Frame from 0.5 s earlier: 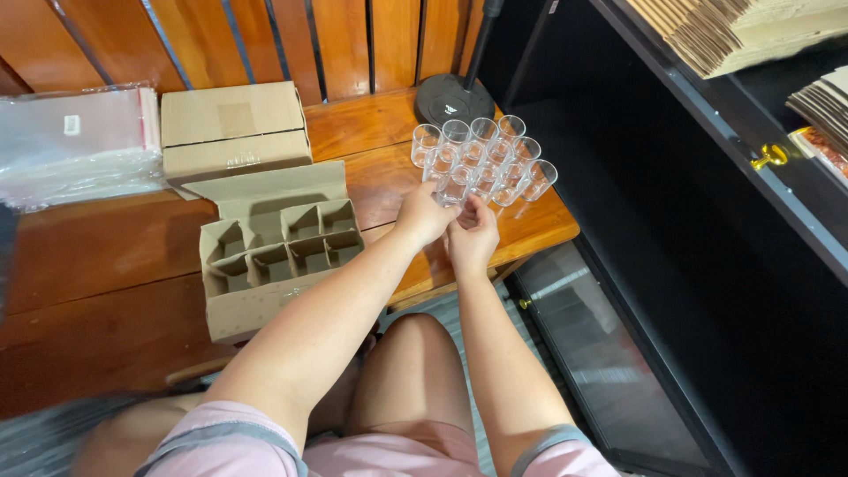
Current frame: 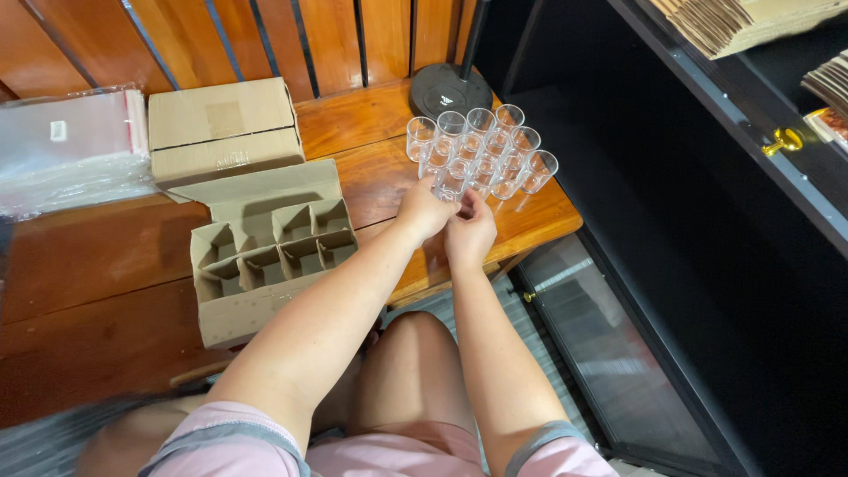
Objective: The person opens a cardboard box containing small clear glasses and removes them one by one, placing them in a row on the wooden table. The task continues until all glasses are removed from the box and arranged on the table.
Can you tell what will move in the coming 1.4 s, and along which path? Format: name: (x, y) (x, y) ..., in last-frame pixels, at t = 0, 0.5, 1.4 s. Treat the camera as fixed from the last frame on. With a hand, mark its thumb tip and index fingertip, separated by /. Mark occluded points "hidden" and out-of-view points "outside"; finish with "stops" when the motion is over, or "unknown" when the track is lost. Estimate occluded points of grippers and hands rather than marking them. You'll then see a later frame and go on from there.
left hand: (460, 207)/(443, 182) (461, 254)/(449, 221) (214, 335)/(182, 338)
right hand: (453, 208)/(468, 192) (449, 210)/(465, 202) (454, 222)/(464, 224)

